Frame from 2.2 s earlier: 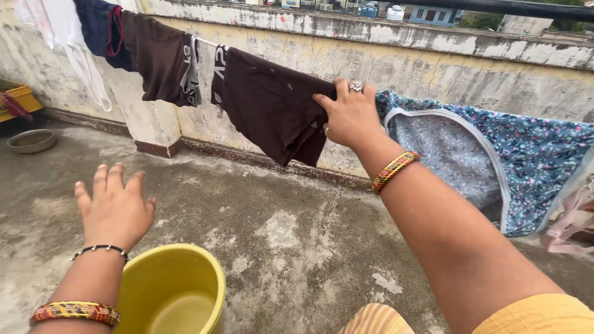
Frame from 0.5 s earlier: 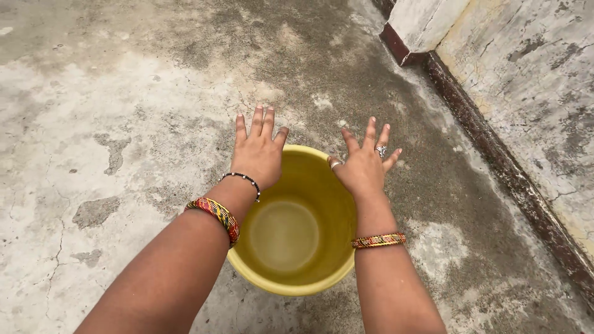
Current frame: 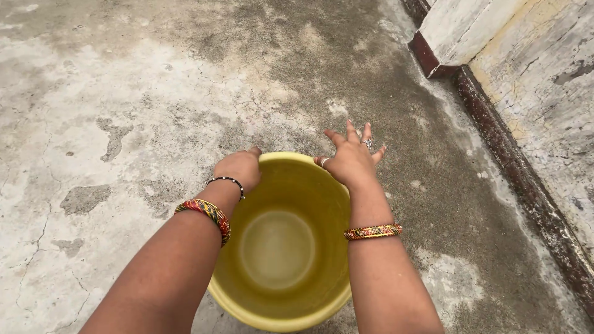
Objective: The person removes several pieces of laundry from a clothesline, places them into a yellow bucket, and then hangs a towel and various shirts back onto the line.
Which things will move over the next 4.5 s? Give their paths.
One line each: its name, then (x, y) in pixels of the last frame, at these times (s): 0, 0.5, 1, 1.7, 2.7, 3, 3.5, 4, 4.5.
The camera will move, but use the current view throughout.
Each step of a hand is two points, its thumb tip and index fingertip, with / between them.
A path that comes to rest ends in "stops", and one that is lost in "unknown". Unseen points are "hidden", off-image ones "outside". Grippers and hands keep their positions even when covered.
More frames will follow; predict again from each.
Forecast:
yellow plastic bucket: (281, 241) (269, 218) (94, 135) outside hidden hidden hidden hidden hidden
left hand: (254, 170)/(255, 157) (214, 158)/(221, 149) (37, 176)/outside (17, 182)/outside outside outside outside outside outside
right hand: (312, 160)/(326, 133) (286, 161)/(297, 130) (180, 160)/(185, 125) (208, 144)/(211, 113) outside outside unknown

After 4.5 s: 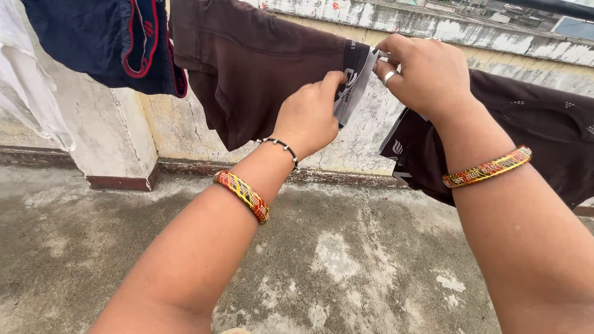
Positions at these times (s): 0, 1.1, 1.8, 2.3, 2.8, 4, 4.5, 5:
brown boxer briefs with lettered waistband: (265, 74) (253, 81) (247, 95) (251, 92) (250, 94) (248, 88) (248, 87) (246, 83)
left hand: (328, 110)/(341, 77) (344, 75)/(342, 61) (341, 89)/(336, 66) (342, 98)/(334, 81) (335, 93)/(331, 86) (334, 87)/(336, 66) (334, 88)/(340, 64) (326, 102)/(339, 69)
right hand: (377, 69)/(382, 54) (360, 87)/(353, 55) (377, 99)/(387, 87) (373, 105)/(382, 100) (374, 108)/(380, 105) (380, 98)/(387, 96) (382, 103)/(386, 98) (378, 103)/(383, 99)

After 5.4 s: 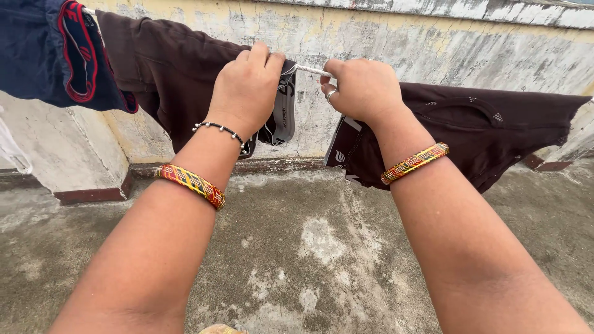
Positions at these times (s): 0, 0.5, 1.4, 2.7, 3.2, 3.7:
brown boxer briefs with lettered waistband: (186, 82) (217, 91) (237, 96) hidden (262, 104) (219, 93)
left hand: (268, 75)/(277, 61) (320, 71)/(317, 65) (144, 42)/(142, 47) unknown
right hand: (326, 87)/(332, 83) (337, 78)/(330, 49) (325, 89)/(331, 78) unknown

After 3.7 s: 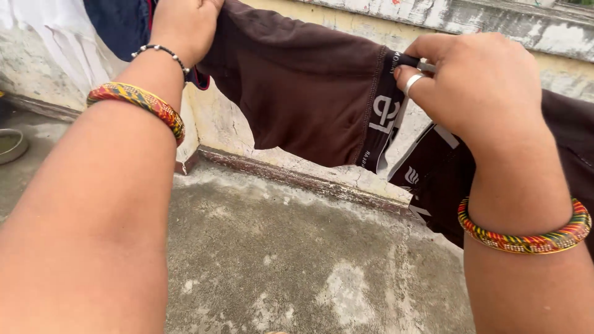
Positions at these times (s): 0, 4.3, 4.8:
left hand: outside (228, 246)/(236, 219) (229, 244)/(235, 216)

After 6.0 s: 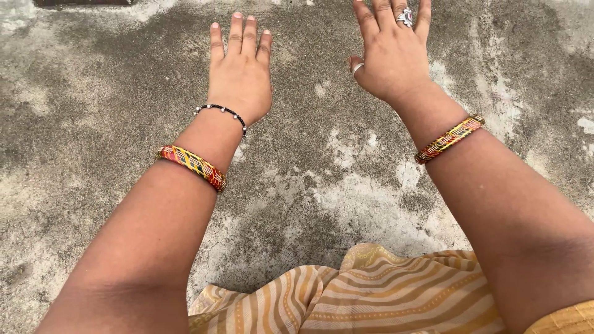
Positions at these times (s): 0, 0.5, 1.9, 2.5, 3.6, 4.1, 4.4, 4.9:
left hand: (260, 74)/(263, 27) (251, 61)/(255, 6) unknown
right hand: (352, 60)/outside (358, 49)/outside unknown

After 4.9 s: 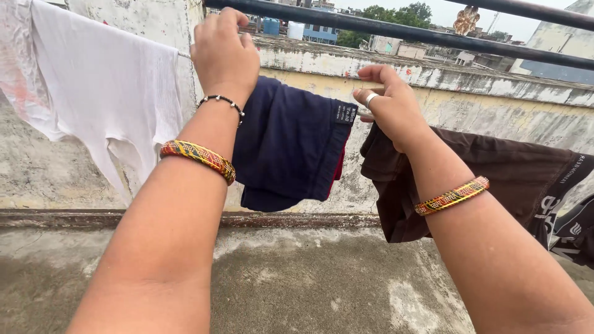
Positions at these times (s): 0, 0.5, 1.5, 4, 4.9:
brown boxer briefs with lettered waistband: (483, 176) (483, 176) (483, 176) (469, 161) (452, 170)
navy boxer briefs with red trim: (288, 144) (289, 130) (262, 140) (290, 130) (290, 130)
left hand: (247, 34)/(242, 22) (253, 75)/(247, 76) (200, 55)/(196, 53) (360, 102)/(357, 103) (362, 112)/(369, 107)
right hand: (364, 90)/(366, 69) (328, 126)/(336, 109) (326, 130)/(333, 112) (579, 145)/outside (568, 150)/(561, 159)

